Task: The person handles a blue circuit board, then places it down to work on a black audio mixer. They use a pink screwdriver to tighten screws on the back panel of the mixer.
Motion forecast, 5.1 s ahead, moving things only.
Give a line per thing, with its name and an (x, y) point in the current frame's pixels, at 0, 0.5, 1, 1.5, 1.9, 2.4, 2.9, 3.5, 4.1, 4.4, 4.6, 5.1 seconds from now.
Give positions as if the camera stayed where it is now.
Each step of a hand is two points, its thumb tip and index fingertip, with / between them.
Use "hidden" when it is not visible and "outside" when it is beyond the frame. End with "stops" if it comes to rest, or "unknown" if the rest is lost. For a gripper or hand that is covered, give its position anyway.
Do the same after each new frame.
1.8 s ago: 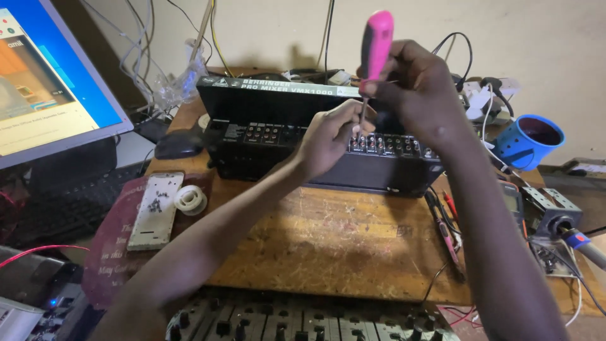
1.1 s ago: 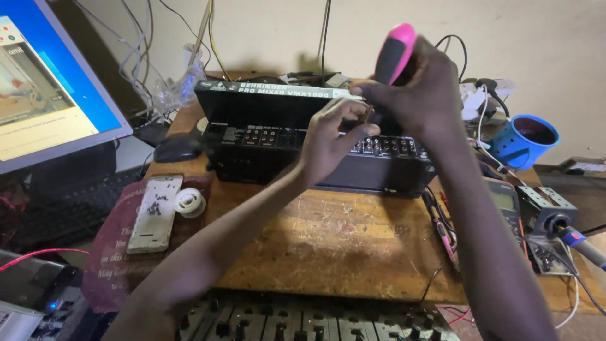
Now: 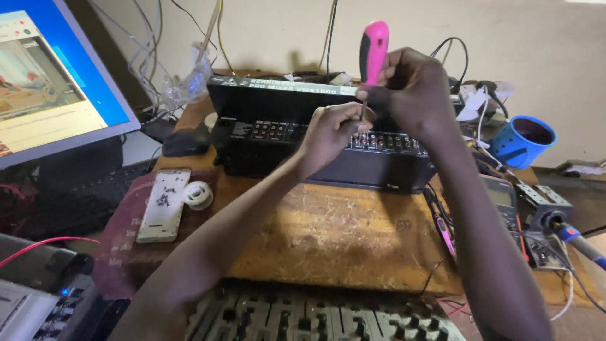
pink and black screwdriver: (371, 70) (342, 89) (319, 132) (348, 124) (408, 102) (411, 101) (412, 101) (403, 49) (383, 62) (376, 66) stops
small dark screw: hidden hidden hidden (296, 193) (327, 177) (330, 175) (331, 177) (358, 134) (349, 136) stops
left hand: (369, 124)/(368, 127) (320, 154)/(321, 164) (268, 248)/(268, 249) (294, 203)/(289, 202) (322, 183)/(331, 182) (325, 181)/(334, 179) (327, 182)/(335, 177) (359, 137)/(365, 129) (347, 134)/(355, 119) stops
right hand: (361, 97)/(374, 82) (321, 114)/(338, 95) (299, 151)/(310, 141) (327, 145)/(334, 126) (381, 122)/(390, 97) (383, 119)/(392, 98) (388, 119)/(397, 96) (372, 65)/(401, 55) (358, 76)/(380, 66) (354, 77)/(373, 68) stops

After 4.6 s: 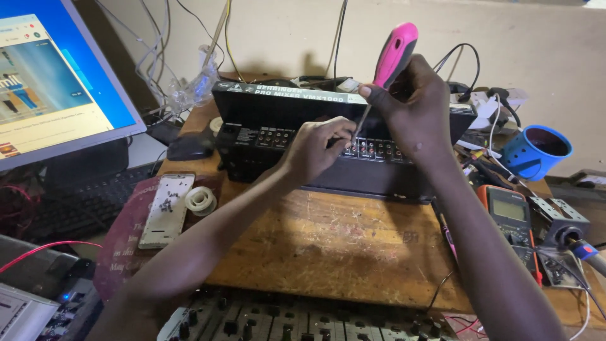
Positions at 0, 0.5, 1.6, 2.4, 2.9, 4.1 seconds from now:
left hand: (349, 142)/(358, 129) (350, 143)/(358, 129) (350, 141)/(358, 132) (351, 140)/(358, 131) (366, 134)/(363, 128) (368, 138)/(359, 125)
right hand: (360, 86)/(382, 78) (361, 87)/(385, 80) (358, 90)/(384, 80) (356, 89)/(385, 79) (347, 85)/(380, 72) (348, 91)/(372, 93)

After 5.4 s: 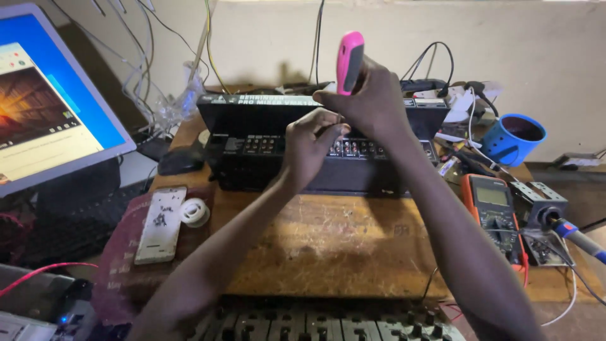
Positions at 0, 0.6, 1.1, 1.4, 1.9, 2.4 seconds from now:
pink and black screwdriver: (347, 81) (342, 76) (309, 140) (289, 162) (300, 156) (301, 101)
small dark screw: hidden hidden hidden hidden (266, 227) (252, 182)
left hand: (347, 126)/(337, 129) (328, 126)/(338, 123) (249, 240)/(260, 250) (259, 254)/(258, 246) (261, 222)/(268, 219) (246, 187)/(252, 190)
right hand: (319, 96)/(346, 90) (314, 88)/(353, 81) (282, 144)/(296, 146) (260, 170)/(275, 159) (265, 159)/(282, 157) (264, 106)/(282, 107)

